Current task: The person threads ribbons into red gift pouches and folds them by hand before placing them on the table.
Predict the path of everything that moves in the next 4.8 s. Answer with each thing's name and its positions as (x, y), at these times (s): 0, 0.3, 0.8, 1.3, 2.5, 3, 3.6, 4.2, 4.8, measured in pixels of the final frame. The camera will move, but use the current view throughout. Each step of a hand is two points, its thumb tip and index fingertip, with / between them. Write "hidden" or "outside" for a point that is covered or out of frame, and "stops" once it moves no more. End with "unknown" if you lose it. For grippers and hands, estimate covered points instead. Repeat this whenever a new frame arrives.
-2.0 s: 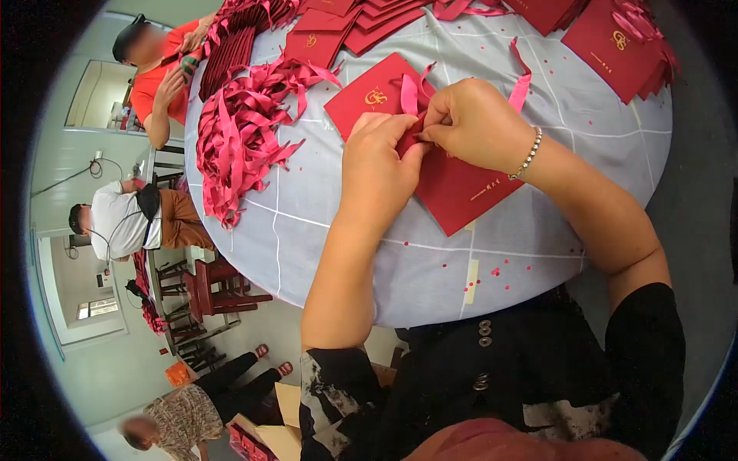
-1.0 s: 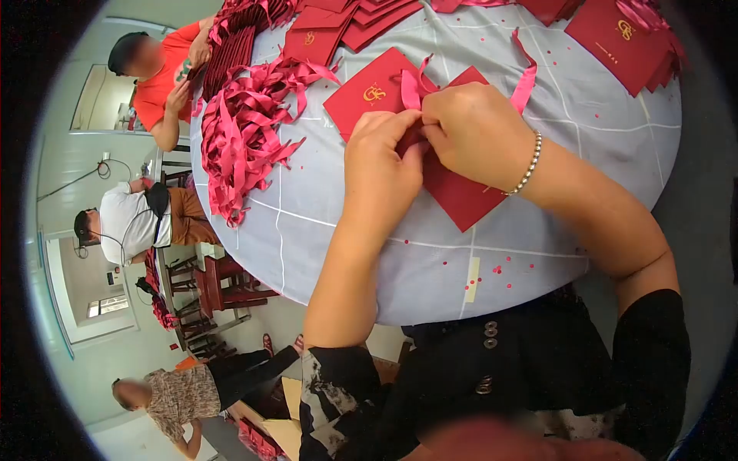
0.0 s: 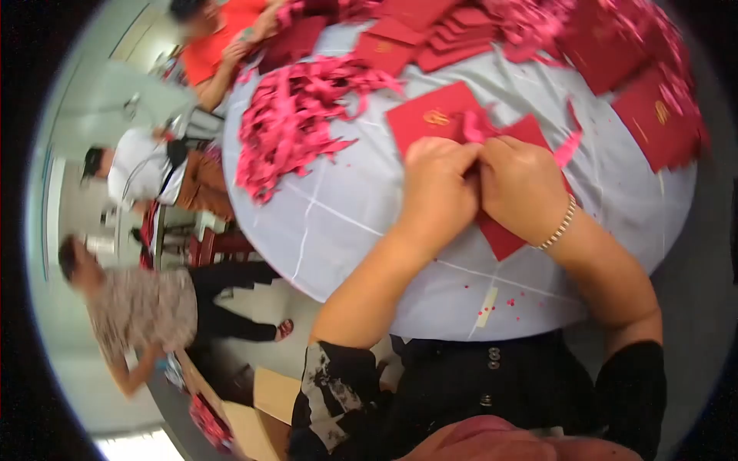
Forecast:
red gift pouch with gold logo: (511, 190) (503, 205) (509, 212) (497, 237) (478, 195) (482, 199) (483, 197) (480, 193) (477, 202)
pink satin ribbon: (566, 148) (552, 119) (535, 188) (551, 202) (506, 151) (509, 144) (508, 174) (498, 190) (492, 199)
left hand: (474, 170)/(483, 156) (474, 179)/(483, 163) (483, 171)/(480, 152) (517, 193)/(511, 190) (457, 156)/(433, 166) (451, 177)/(443, 156) (470, 168)/(456, 154) (462, 159)/(451, 146) (472, 158)/(458, 154)
right hand: (488, 170)/(487, 162) (496, 165)/(497, 163) (508, 163)/(508, 149) (516, 160)/(506, 151) (542, 151)/(552, 145) (548, 88)/(538, 84) (511, 122)/(499, 108) (491, 146)/(482, 141) (489, 151)/(488, 144)

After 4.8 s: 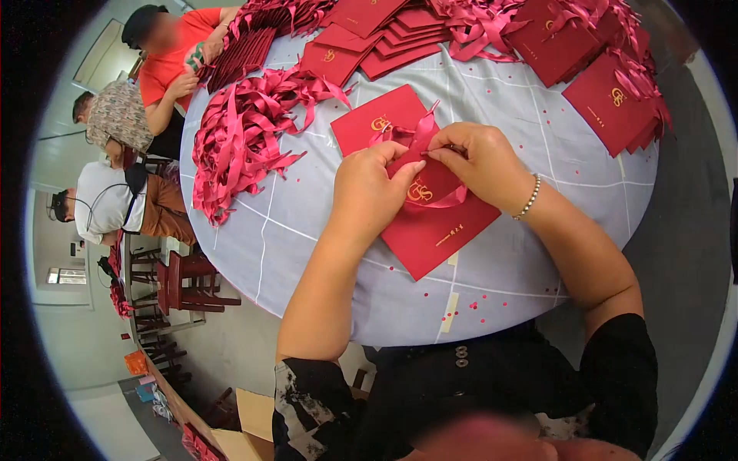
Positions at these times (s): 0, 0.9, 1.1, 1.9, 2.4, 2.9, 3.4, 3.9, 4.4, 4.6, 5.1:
red gift pouch with gold logo: (429, 207) (440, 213) (446, 215) (441, 241) (441, 240) (450, 238) (459, 239) (452, 171) (624, 112) (601, 108) (601, 113)
pink satin ribbon: (444, 203) (458, 204) (456, 208) (464, 242) (464, 177) (471, 200) (461, 169) (572, 114) (644, 83) (629, 89) hidden
left hand: (420, 163)/(406, 160) (423, 175)/(414, 169) (424, 183)/(417, 178) (437, 209)/(435, 206) (451, 216)/(450, 206) (456, 214)/(456, 204) (459, 203)/(453, 199) (410, 146)/(406, 132) (395, 449)/(359, 414) outside outside
right hand: (438, 155)/(437, 148) (449, 154)/(453, 154) (442, 155)/(446, 159) (458, 198)/(446, 177) (462, 127)/(464, 123) (432, 166)/(441, 183) (442, 123)/(466, 146) (464, 146)/(455, 133) (659, 123)/(656, 112) (613, 124)/(652, 125) (615, 146)/(647, 129)

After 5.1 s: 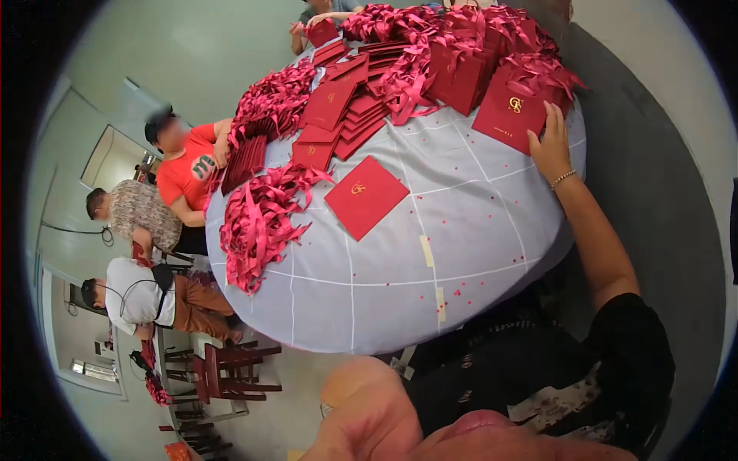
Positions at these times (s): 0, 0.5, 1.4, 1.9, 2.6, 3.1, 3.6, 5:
left hand: outside outside outside outside outside outside (326, 460)/outside (221, 173)/(234, 163)
right hand: (531, 131)/(547, 100) (531, 131)/(548, 105) (530, 132)/(545, 108) (529, 130)/(543, 107) (532, 131)/(543, 108) (531, 127)/(540, 106) (533, 131)/(540, 112) (536, 136)/(542, 117)

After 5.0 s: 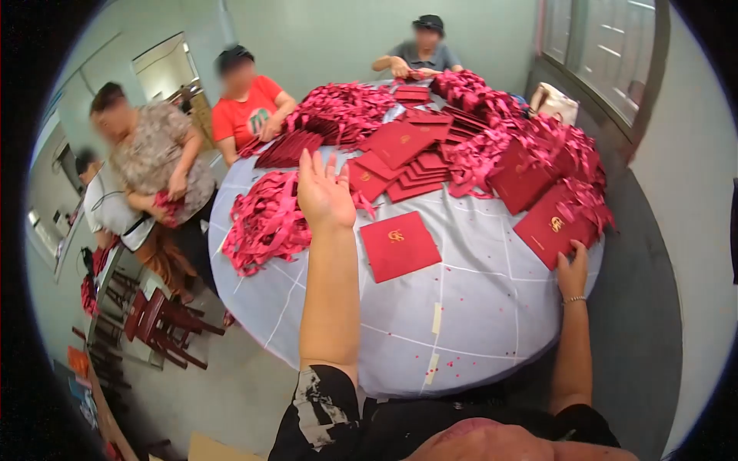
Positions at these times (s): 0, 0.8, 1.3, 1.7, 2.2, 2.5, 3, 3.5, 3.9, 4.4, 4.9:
left hand: (301, 153)/(308, 150) (555, 208)/(555, 195) (480, 304)/(489, 291) (476, 302)/(482, 290) (473, 305)/(479, 293) (472, 308)/(479, 295) (474, 306)/(480, 295) (475, 306)/(482, 293) (476, 305)/(482, 293) (477, 304)/(479, 297) (409, 338)/(445, 359)
right hand: (561, 256)/(573, 242) (559, 253)/(572, 241) (624, 278)/(624, 275) (627, 291)/(629, 284) (523, 207)/(527, 192) (458, 246)/(456, 231) (458, 252)/(454, 244) stops

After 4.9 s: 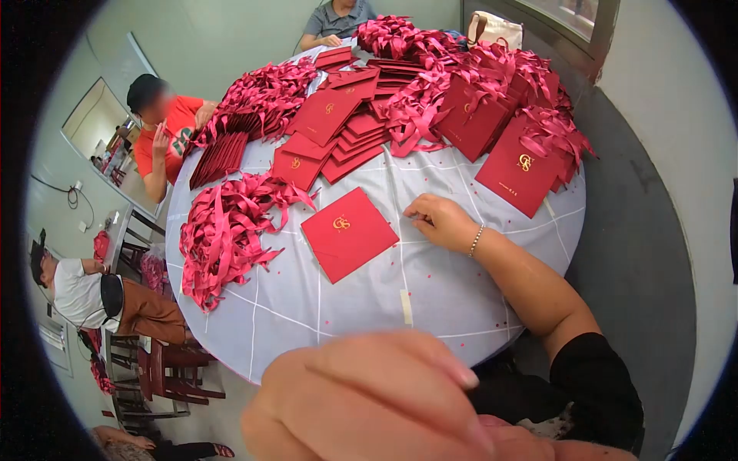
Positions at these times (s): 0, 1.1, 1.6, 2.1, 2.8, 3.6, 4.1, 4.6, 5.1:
left hand: outside outside outside outside outside outside outside outside (457, 446)/(494, 401)
right hand: (418, 223)/(410, 217) (418, 223)/(410, 218) (417, 224)/(411, 217) (418, 224)/(410, 217) (415, 223)/(407, 215) (415, 223)/(407, 216) (414, 223)/(407, 216) (413, 224)/(406, 216) (394, 226)/(385, 219)

